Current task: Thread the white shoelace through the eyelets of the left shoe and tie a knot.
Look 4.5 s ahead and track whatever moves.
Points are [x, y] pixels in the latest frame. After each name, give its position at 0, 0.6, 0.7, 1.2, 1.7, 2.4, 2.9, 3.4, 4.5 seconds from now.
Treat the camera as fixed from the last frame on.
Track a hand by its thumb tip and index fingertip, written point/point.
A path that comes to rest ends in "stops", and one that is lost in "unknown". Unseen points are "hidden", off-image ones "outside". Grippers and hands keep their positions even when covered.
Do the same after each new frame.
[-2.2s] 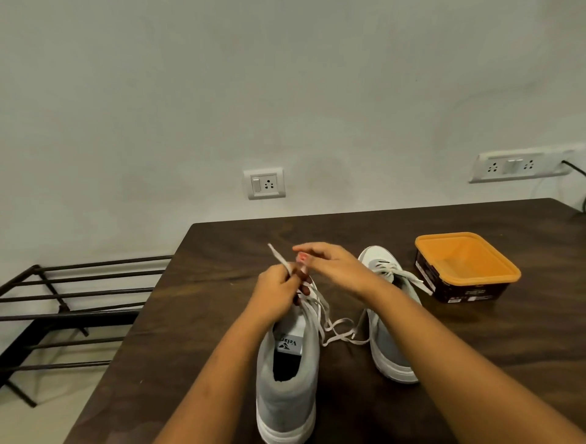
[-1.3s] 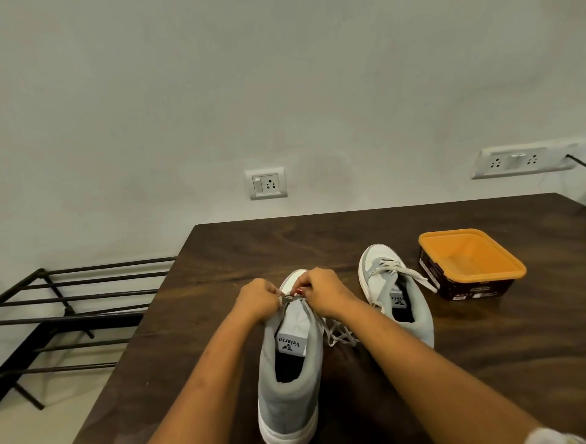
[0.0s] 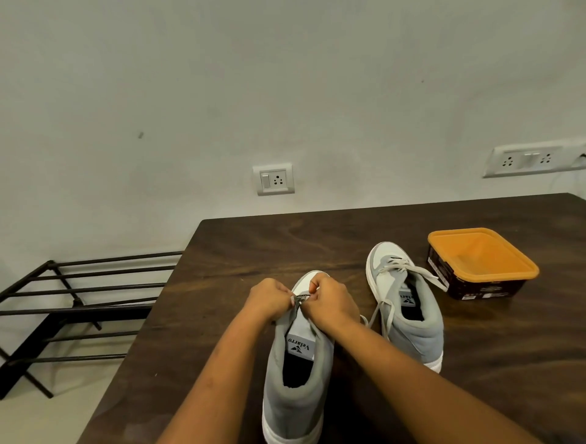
grey and white sneaker: [299, 357] [296, 359] [296, 359] [297, 358] [296, 358] [299, 355] [302, 353] [306, 353] [312, 351]
white shoelace: [303, 297] [305, 295] [306, 292] [306, 295] [290, 298] [269, 287] [302, 295] [264, 282] [323, 294]
left hand: [286, 301]/[298, 301] [295, 299]/[293, 310] [292, 293]/[289, 306] [295, 300]/[299, 303] [267, 254]/[273, 258] [211, 247]/[214, 239] [295, 298]/[289, 298] [218, 256]/[224, 252] [294, 296]/[294, 302]
right hand: [306, 301]/[309, 294] [316, 299]/[312, 289] [311, 301]/[307, 291] [305, 309]/[297, 297] [311, 317]/[295, 295] [312, 315]/[296, 295] [314, 311]/[298, 289] [310, 309]/[296, 290] [346, 289]/[344, 282]

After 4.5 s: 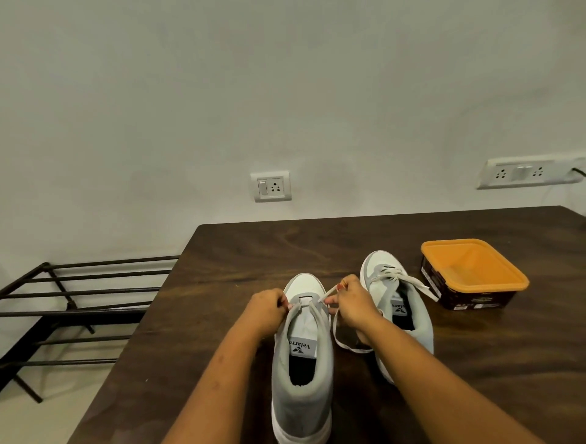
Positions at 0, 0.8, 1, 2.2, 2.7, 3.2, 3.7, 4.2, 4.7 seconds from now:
white shoelace: [316, 302] [338, 261] [339, 260] [328, 319] [311, 309] [311, 305] [310, 306] [311, 302] [298, 287]
left hand: [287, 304]/[287, 310] [307, 257]/[328, 256] [333, 245]/[345, 249] [300, 311]/[307, 316] [302, 310]/[305, 311] [305, 308]/[306, 314] [302, 312]/[300, 318] [302, 299]/[304, 311] [287, 271]/[297, 267]
right hand: [339, 297]/[337, 290] [350, 268]/[336, 266] [347, 279]/[343, 285] [323, 297]/[311, 299] [322, 306]/[311, 310] [321, 304]/[311, 305] [317, 304]/[303, 302] [319, 305]/[300, 303] [312, 296]/[302, 297]

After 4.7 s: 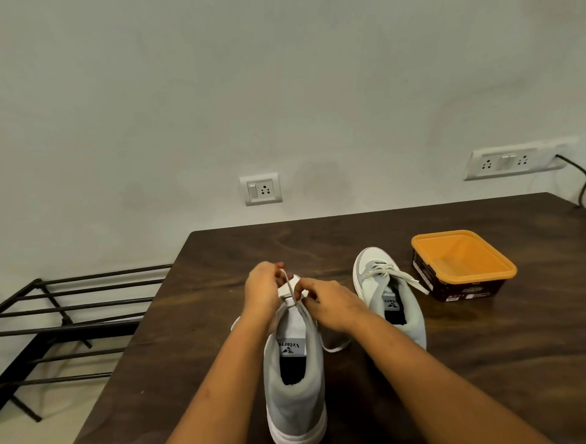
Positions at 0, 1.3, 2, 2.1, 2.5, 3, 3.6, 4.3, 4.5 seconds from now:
white shoelace: [289, 289] [284, 282] [301, 278] [300, 297] [293, 251] [290, 297] [231, 316] [241, 320] [241, 320]
left hand: [277, 274]/[287, 269] [249, 261]/[256, 257] [290, 245]/[301, 251] [279, 246]/[291, 252] [280, 258]/[283, 267] [281, 278]/[291, 279] [300, 298]/[297, 296] [315, 314]/[303, 297] [316, 314]/[304, 299]
right hand: [304, 297]/[294, 298] [302, 298]/[297, 301] [295, 265]/[279, 253] [297, 259]/[286, 253] [316, 246]/[309, 249] [321, 289]/[306, 283] [315, 301]/[311, 303] [323, 297]/[309, 284] [315, 296]/[307, 296]

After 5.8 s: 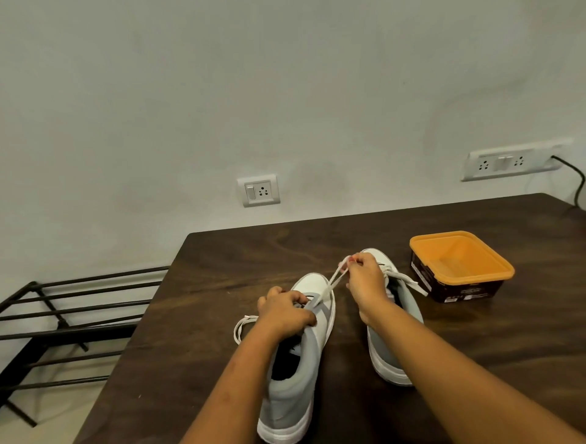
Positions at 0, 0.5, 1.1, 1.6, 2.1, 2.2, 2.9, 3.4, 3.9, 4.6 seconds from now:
white shoelace: [330, 286] [313, 304] [328, 305] [323, 304] [338, 321] [311, 293] [298, 296] [296, 302] [300, 303] [300, 298]
left hand: [314, 313]/[309, 297] [314, 314]/[308, 298] [311, 312]/[307, 298] [311, 313]/[304, 299] [283, 306]/[292, 308] [273, 311]/[288, 310] [270, 314]/[286, 311] [274, 315]/[289, 314] [288, 309]/[290, 311] [281, 308]/[291, 311]
right hand: [348, 261]/[345, 260] [316, 298]/[315, 301] [327, 276]/[322, 279] [318, 273]/[316, 285] [312, 292]/[310, 299] [295, 296]/[308, 306] [295, 295]/[292, 298] [297, 297]/[298, 301] [297, 301]/[294, 302] [303, 305]/[302, 298]

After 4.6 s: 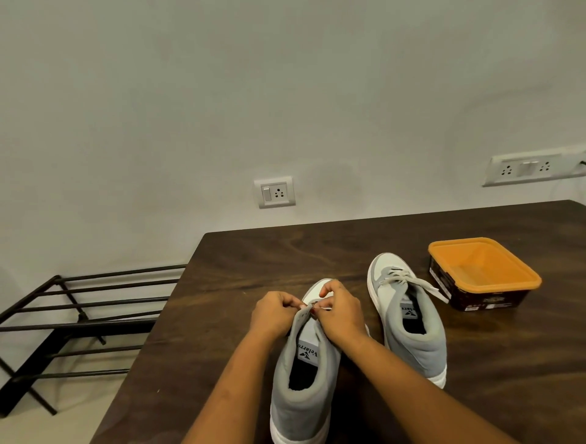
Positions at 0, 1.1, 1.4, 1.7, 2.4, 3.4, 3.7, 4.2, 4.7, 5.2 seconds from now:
white shoelace: [316, 300] [295, 291] [272, 295] [271, 305] [301, 306] [296, 291] [300, 286] [310, 307] [319, 301] [320, 309]
left hand: [297, 310]/[307, 313] [279, 275]/[288, 276] [221, 266]/[227, 261] [204, 276]/[213, 272] [286, 299]/[286, 307] [288, 248]/[299, 237] [275, 247]/[281, 230] [290, 266]/[292, 262] [315, 288]/[314, 293] [313, 305]/[317, 301]
right hand: [319, 308]/[319, 301] [315, 306]/[304, 307] [311, 311]/[305, 306] [314, 309]/[307, 302] [338, 305]/[311, 301] [326, 267]/[323, 251] [303, 307]/[301, 278] [320, 291]/[327, 286] [324, 293]/[326, 295] [322, 329]/[333, 329]

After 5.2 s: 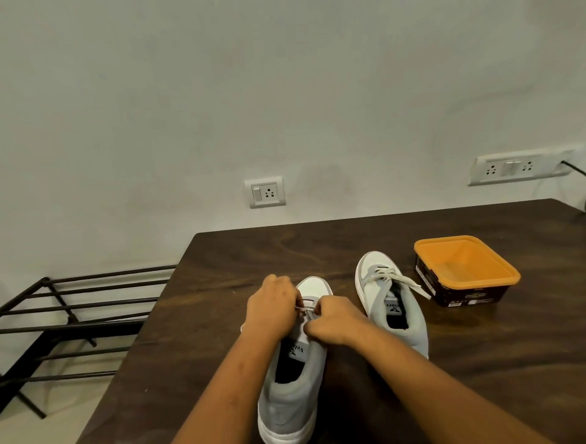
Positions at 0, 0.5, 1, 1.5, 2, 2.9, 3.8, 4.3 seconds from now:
white shoelace: [307, 307] [307, 305] [309, 302] [309, 305] [311, 303] [305, 303] [337, 281] [324, 327]
left hand: [300, 303]/[304, 299] [305, 305]/[306, 305] [305, 294]/[304, 296] [304, 307]/[308, 310] [305, 299]/[305, 304] [307, 302]/[305, 300] [297, 304]/[290, 290] [312, 293]/[297, 317]
right hand: [308, 326]/[319, 325] [330, 331]/[313, 324] [332, 332]/[313, 324] [329, 331]/[307, 322] [314, 303]/[309, 308] [320, 299]/[316, 294] [376, 213]/[375, 207] [353, 304]/[331, 295]

